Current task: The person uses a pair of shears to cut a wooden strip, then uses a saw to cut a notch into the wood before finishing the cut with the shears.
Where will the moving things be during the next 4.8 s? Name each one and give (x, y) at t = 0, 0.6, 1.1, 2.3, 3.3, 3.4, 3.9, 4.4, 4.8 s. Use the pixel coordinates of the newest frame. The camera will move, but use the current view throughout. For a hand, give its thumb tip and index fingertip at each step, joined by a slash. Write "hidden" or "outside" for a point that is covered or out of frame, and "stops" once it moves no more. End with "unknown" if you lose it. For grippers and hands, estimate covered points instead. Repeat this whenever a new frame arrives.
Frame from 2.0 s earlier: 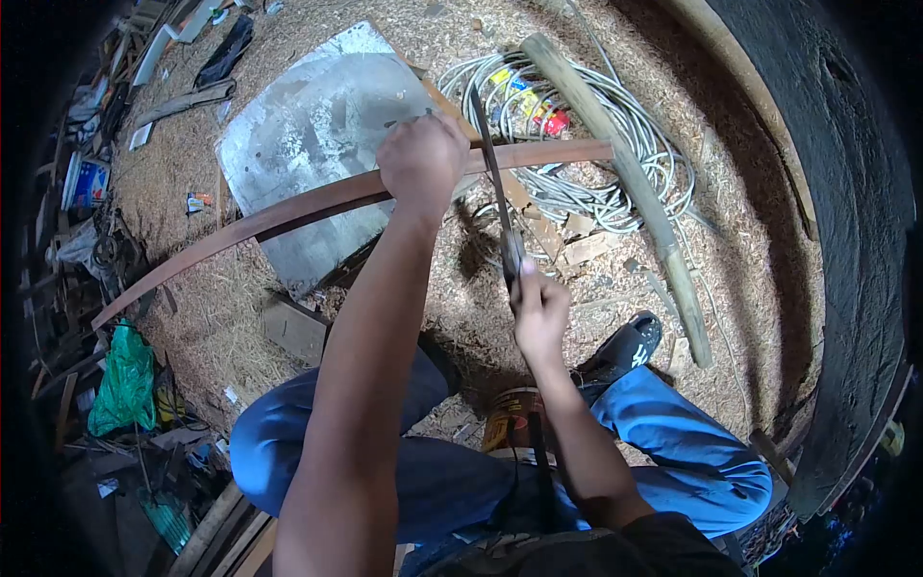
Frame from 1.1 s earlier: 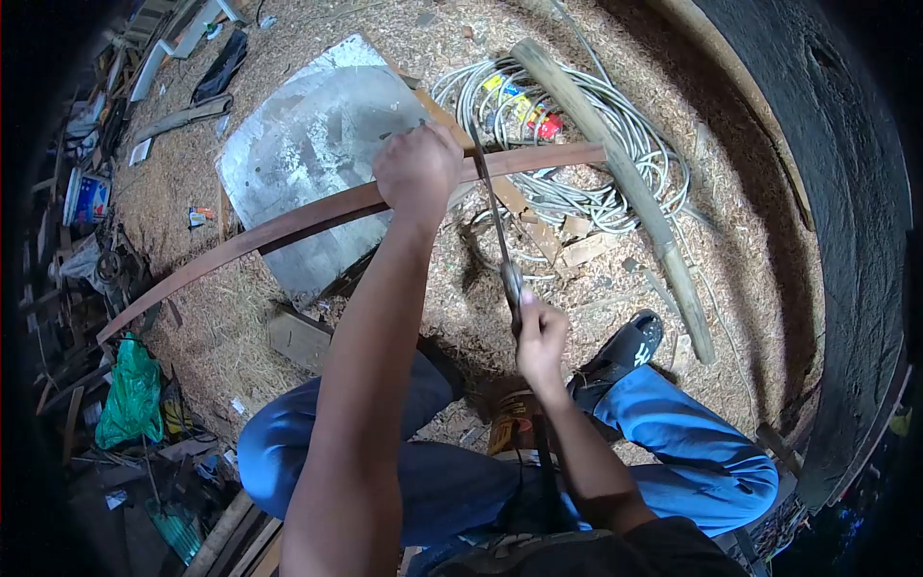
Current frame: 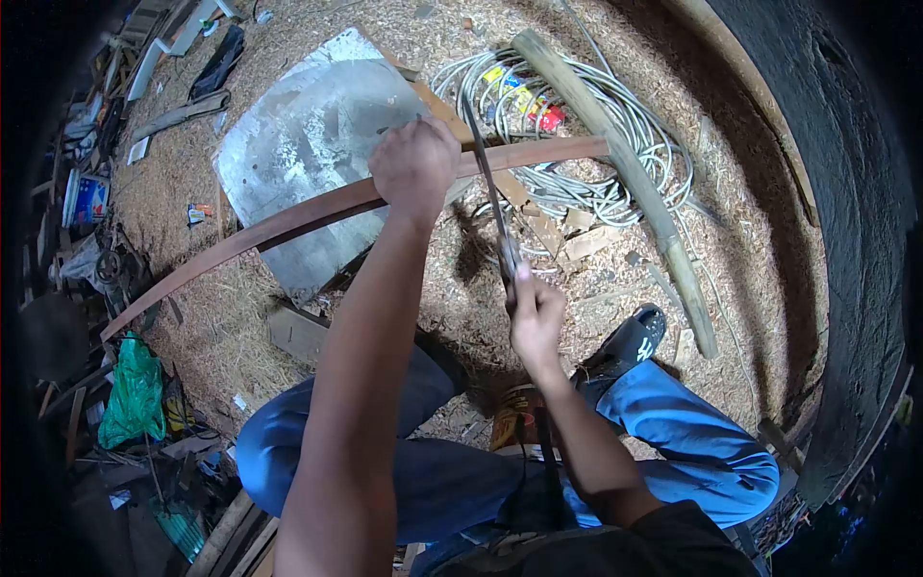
hand saw with dark handle: (500, 224) (507, 263) (512, 267) (499, 217) (508, 250) (511, 265) (511, 265) (506, 243) (507, 270)
right hand: (524, 265)/(517, 305) (530, 306)/(525, 342) (538, 310)/(533, 347) (521, 258)/(518, 299) (529, 296)/(527, 334) (537, 314)/(534, 352) (533, 310)/(528, 341) (530, 287)/(526, 326) (528, 318)/(523, 352)

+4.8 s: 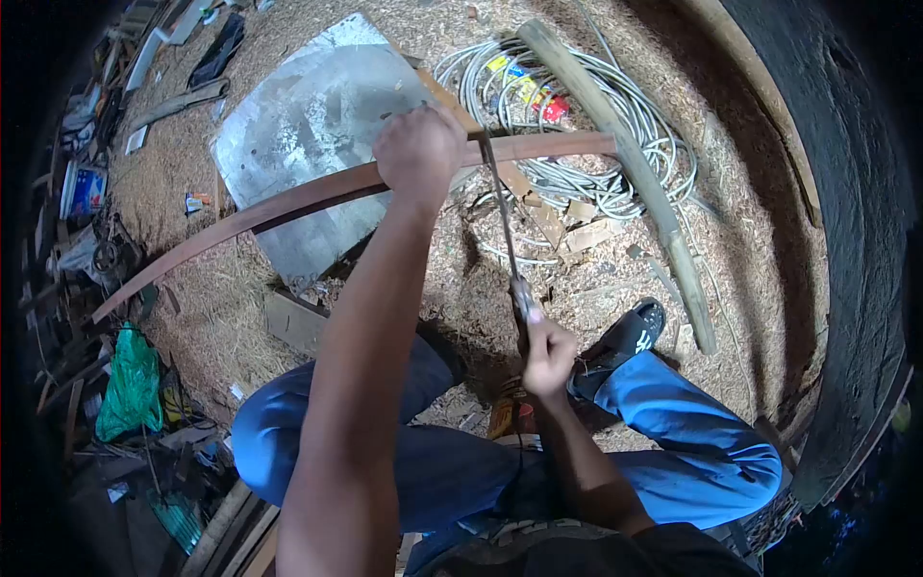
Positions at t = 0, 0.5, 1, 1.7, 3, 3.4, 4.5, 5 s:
long reddish wooden strip: (350, 182) (354, 183) (357, 182) (357, 190) (339, 241) (293, 259) (313, 242) (314, 263)
hand saw with dark handle: (512, 260) (507, 239) (537, 253) (566, 256) hidden hidden (797, 399) hidden
left hand: (434, 110)/(428, 134) (437, 101)/(430, 126) (443, 101)/(436, 124) (439, 104)/(430, 125) (460, 169)/(453, 136) (460, 180)/(437, 128) (425, 169)/(402, 127) (423, 172)/(401, 141)
right hand: (532, 309)/(526, 343) (534, 282)/(529, 319) (550, 303)/(541, 336) (649, 331)/(587, 319) unknown

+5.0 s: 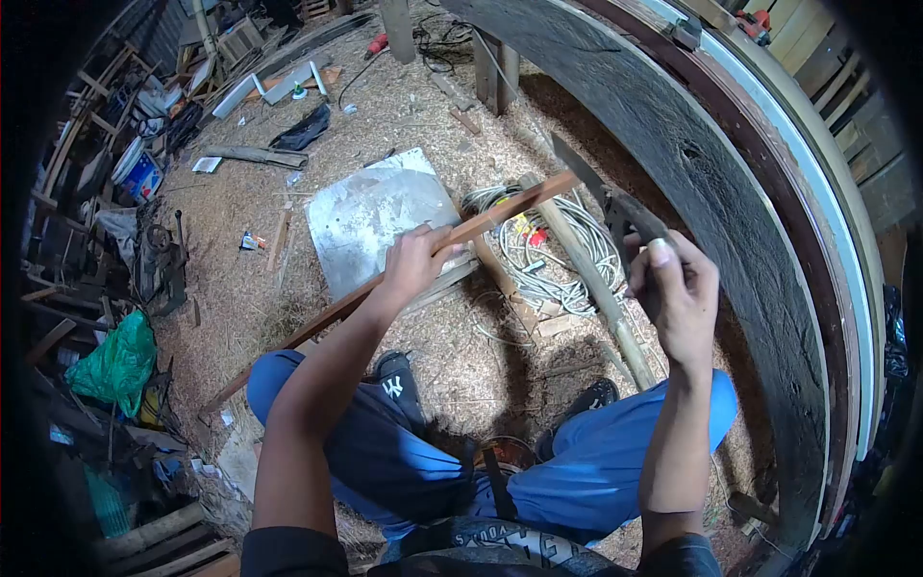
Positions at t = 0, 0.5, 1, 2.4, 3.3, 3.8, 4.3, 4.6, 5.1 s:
long reddish wooden strip: (384, 281) (396, 274) (352, 253) (384, 244) (395, 255) stops
hand saw with dark handle: (611, 205) (624, 171) (568, 186) (588, 189) (571, 218) stops
left hand: (458, 244)/(448, 228) (473, 244)/(465, 234) (470, 249)/(460, 241) (471, 277)/(462, 240) (464, 277)/(452, 263) (467, 277)/(452, 263) (463, 277)/(448, 262) (477, 273)/(431, 269) (479, 273)/(451, 265)
right hand: (649, 238)/(631, 245) (607, 246)/(621, 210) (594, 269)/(588, 225) (617, 282)/(609, 240) (606, 284)/(603, 251) stops

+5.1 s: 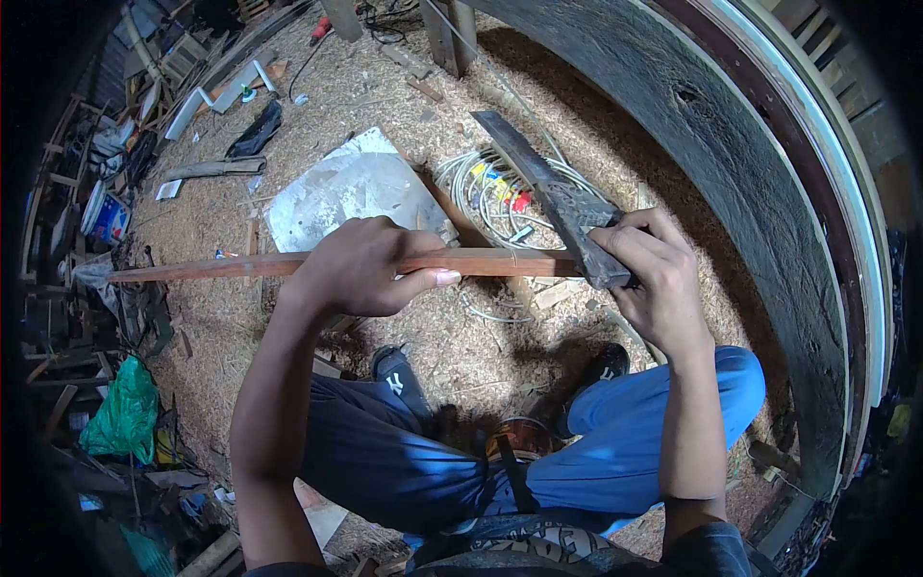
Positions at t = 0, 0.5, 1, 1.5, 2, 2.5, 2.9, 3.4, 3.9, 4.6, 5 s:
long reddish wooden strip: (346, 263) (346, 259) (319, 249) (323, 264) (333, 262) (330, 252) (331, 255) (333, 253) stops
hand saw with dark handle: (552, 192) (552, 193) (536, 192) (504, 181) (484, 176) (477, 174) (481, 178) (523, 201) (519, 247) (488, 266) (485, 271)
left hand: (454, 274)/(421, 265) (451, 272)/(427, 258) (449, 255)/(440, 231) (439, 248)/(428, 232) (423, 242)/(414, 227) (414, 236)/(403, 218) (424, 238)/(423, 216) (431, 233)/(430, 215) (435, 227)/(433, 208) stops
right hand: (606, 268)/(599, 232) (605, 269)/(597, 232) (582, 251)/(569, 223) (537, 235)/(524, 211) (508, 229)/(496, 207) (499, 225)/(487, 203) (501, 233)/(490, 210) (528, 220)/(529, 232) (552, 291)/(537, 310) (518, 312)/(511, 329) (508, 315)/(505, 337)

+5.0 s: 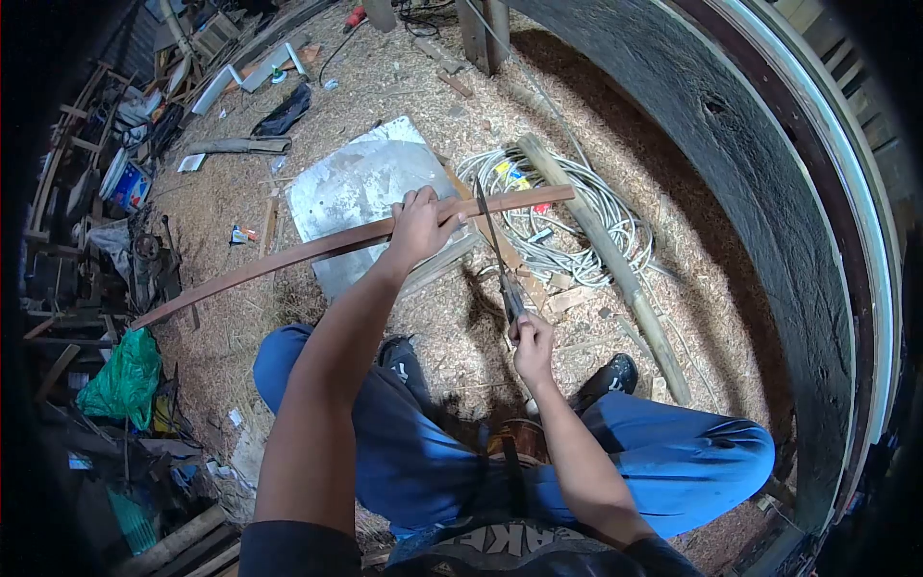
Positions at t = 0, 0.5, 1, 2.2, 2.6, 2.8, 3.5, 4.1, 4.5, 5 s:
long reddish wooden strip: (358, 235) (361, 236) (360, 246) (373, 240) stops
hand saw with dark handle: (502, 267) (500, 281) (498, 290) (502, 296) (501, 305) (496, 265) (502, 305) (498, 280) (500, 296) (498, 279)
left hand: (458, 212)/(455, 200) (448, 193)/(438, 202) (447, 193)/(435, 210) stops
right hand: (521, 313)/(516, 335) (522, 327)/(515, 351) (518, 335)/(513, 359) (523, 338)/(519, 364) (509, 358)/(509, 347) (525, 300)/(515, 331) (522, 344)/(505, 359) (518, 315)/(510, 344) (511, 334)/(515, 363) (537, 319)/(505, 345)

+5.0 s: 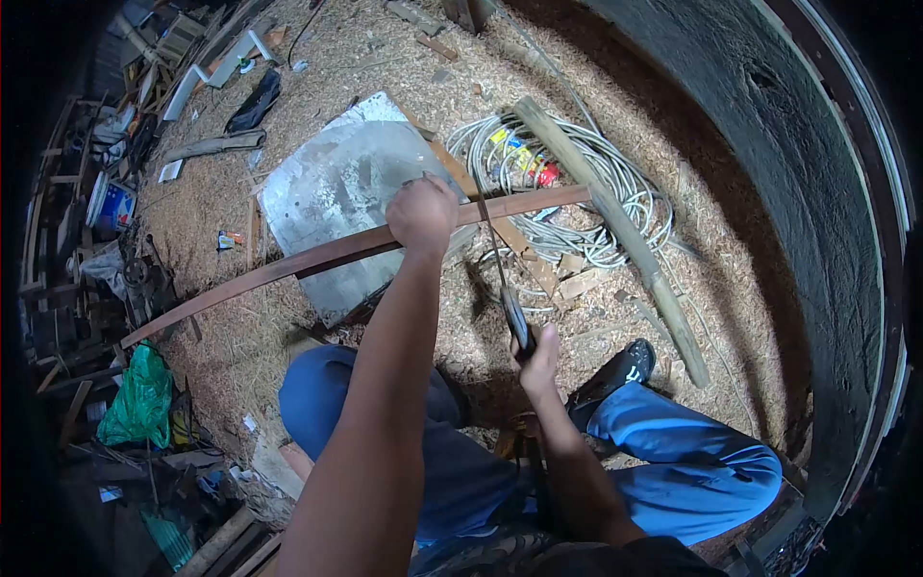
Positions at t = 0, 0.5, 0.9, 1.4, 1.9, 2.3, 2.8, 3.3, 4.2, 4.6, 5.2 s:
hand saw with dark handle: (502, 276) (498, 256) (500, 265) (497, 252) (498, 255) (501, 262) (496, 248) (499, 254) (500, 255) (502, 267) (498, 250)
right hand: (548, 321)/(514, 348) (549, 300)/(513, 326) (518, 306)/(517, 337) (513, 295)/(518, 329) (513, 292)/(516, 327) (520, 299)/(518, 336) (517, 289)/(517, 327) (516, 292)/(515, 331) (519, 289)/(517, 329) (519, 297)/(519, 337) (519, 286)/(517, 324)

